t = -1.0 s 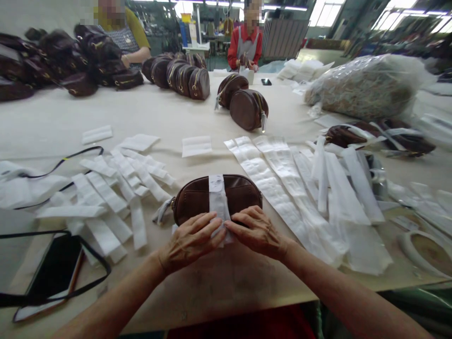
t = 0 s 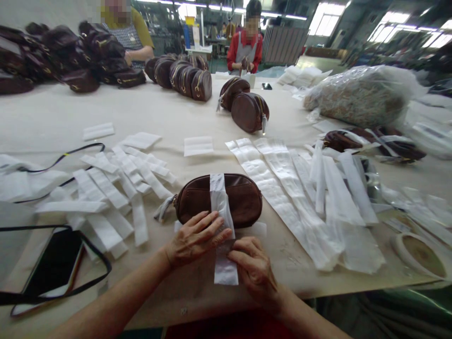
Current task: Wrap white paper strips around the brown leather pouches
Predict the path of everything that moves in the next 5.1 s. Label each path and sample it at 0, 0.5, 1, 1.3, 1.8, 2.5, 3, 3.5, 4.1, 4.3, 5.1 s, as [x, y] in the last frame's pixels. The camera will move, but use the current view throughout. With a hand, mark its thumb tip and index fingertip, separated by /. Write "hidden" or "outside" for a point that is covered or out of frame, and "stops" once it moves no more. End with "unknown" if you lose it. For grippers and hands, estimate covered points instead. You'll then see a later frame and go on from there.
white paper strip: [223, 226] [221, 212] [221, 209] [222, 217] [222, 236] [224, 214] [220, 200] [221, 197] [222, 197] stops
left hand: [214, 238]/[229, 233] [211, 232]/[222, 229] [214, 234]/[223, 228] [217, 235]/[229, 229] [215, 233]/[233, 230] [217, 231]/[229, 228] [213, 237]/[226, 226] [223, 219]/[222, 221] [219, 209]/[225, 192] [220, 210]/[225, 192] [219, 207]/[228, 189]
right hand: [237, 256]/[225, 261] [231, 228]/[223, 231] [233, 224]/[223, 224] [235, 256]/[223, 257] [237, 300]/[225, 304] [246, 230]/[235, 236] [228, 198]/[223, 205] [223, 194]/[228, 205] [228, 191]/[227, 193] [229, 189]/[228, 185] [397, 193]/[400, 205]

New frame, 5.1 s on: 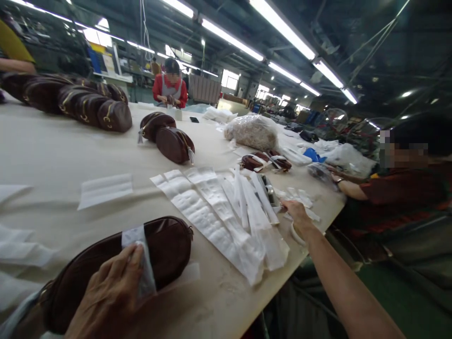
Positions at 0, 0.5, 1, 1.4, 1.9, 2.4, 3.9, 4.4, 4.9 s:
brown leather pouch: [120, 273] [125, 270] [123, 269] [128, 266] [128, 266] [131, 265] hidden [123, 275] [120, 272]
left hand: [136, 272]/[141, 247] [135, 270]/[143, 248] [137, 273]/[142, 245] [133, 279]/[143, 247] stops
right hand: [280, 198]/[284, 206] [295, 214]/[293, 215] [289, 225]/[293, 232] [202, 250]/[209, 258] [141, 231]/[143, 237] [136, 238]/[140, 232] [282, 200]/[283, 207] [292, 212]/[289, 216] unknown

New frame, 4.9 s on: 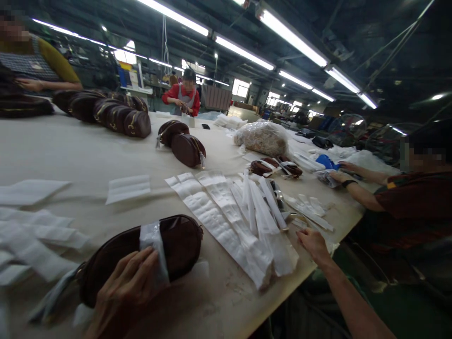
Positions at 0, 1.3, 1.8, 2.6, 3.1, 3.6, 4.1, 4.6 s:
brown leather pouch: [141, 258] [193, 256] [184, 245] [155, 274] [227, 205] [299, 170] stops
white paper strip: [155, 251] [195, 250] [186, 242] [152, 275] [220, 194] [300, 168] stops
left hand: [151, 267]/[159, 253] [145, 268]/[155, 253] [135, 267]/[146, 264] [95, 276]/[86, 266] [137, 244]/[134, 240] [183, 221]/[181, 220] [185, 221]/[189, 217] [184, 217]/[187, 212]

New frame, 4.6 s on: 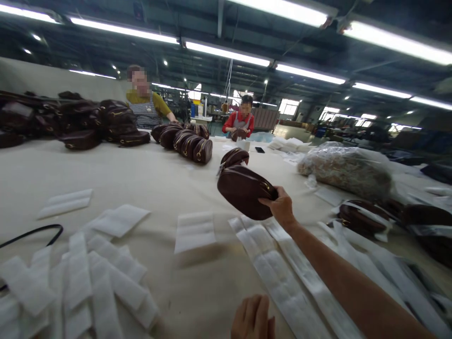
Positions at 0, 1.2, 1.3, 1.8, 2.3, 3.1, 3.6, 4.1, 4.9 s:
brown leather pouch: [246, 192] outside outside outside outside outside outside outside outside
left hand: [266, 315]/[267, 300] outside outside outside unknown
right hand: [259, 198]/[267, 189] outside outside outside outside outside outside outside outside

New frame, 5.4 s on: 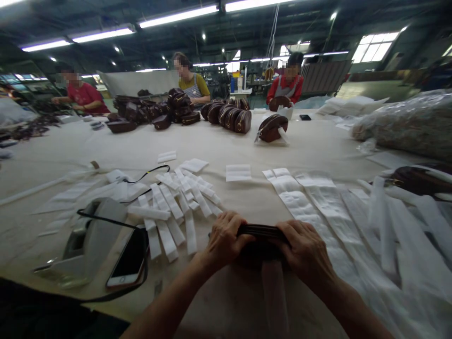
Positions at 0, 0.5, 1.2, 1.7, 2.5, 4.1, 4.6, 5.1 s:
brown leather pouch: [258, 246] [260, 245] [275, 246] [280, 249] [271, 245] hidden [279, 254] [282, 258]
short folded white strip: [148, 214] [152, 218] [308, 229] [312, 235] [296, 225] hidden [319, 247] [323, 249]
left hand: [255, 235]/[248, 231] [151, 206]/[153, 215] [264, 226]/[278, 211] [273, 242]/[272, 215] [266, 238]/[268, 218] unknown
right hand: [280, 233]/[276, 232] [276, 233]/[277, 232] [283, 238]/[298, 213] [301, 234]/[304, 233] [287, 238]/[282, 215] outside [410, 238]/[428, 239] [435, 242]/outside

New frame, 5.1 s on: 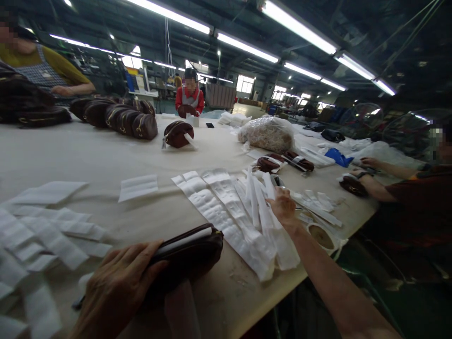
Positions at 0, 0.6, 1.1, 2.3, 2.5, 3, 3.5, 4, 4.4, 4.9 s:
brown leather pouch: [173, 266] [172, 264] [170, 265] [176, 262] [177, 262] [170, 284] [163, 275] [166, 278] stops
short folded white strip: [180, 243] [180, 245] [178, 245] [182, 245] [183, 245] [178, 252] hidden hidden hidden hidden
white paper strip: hidden [244, 216] [234, 207] [174, 272] [176, 272] [169, 297] [168, 289] [176, 261] [174, 263] [166, 282]
left hand: [158, 260]/[160, 244] [161, 260]/[162, 243] [161, 259]/[163, 244] [161, 262]/[165, 243] [161, 262]/[167, 244] [149, 276]/[162, 254] [145, 245]/[154, 231] [160, 250]/[167, 246] [163, 248]/[165, 246] [161, 248]/[162, 245]
right hand: [269, 199]/[274, 190] [225, 200]/[230, 200] [222, 190]/[220, 192] [167, 240]/[160, 241] [170, 243]/[165, 243] [168, 241]/[173, 241] outside [202, 286]/[201, 279] [172, 246]/[158, 243] [172, 274]/[152, 281]

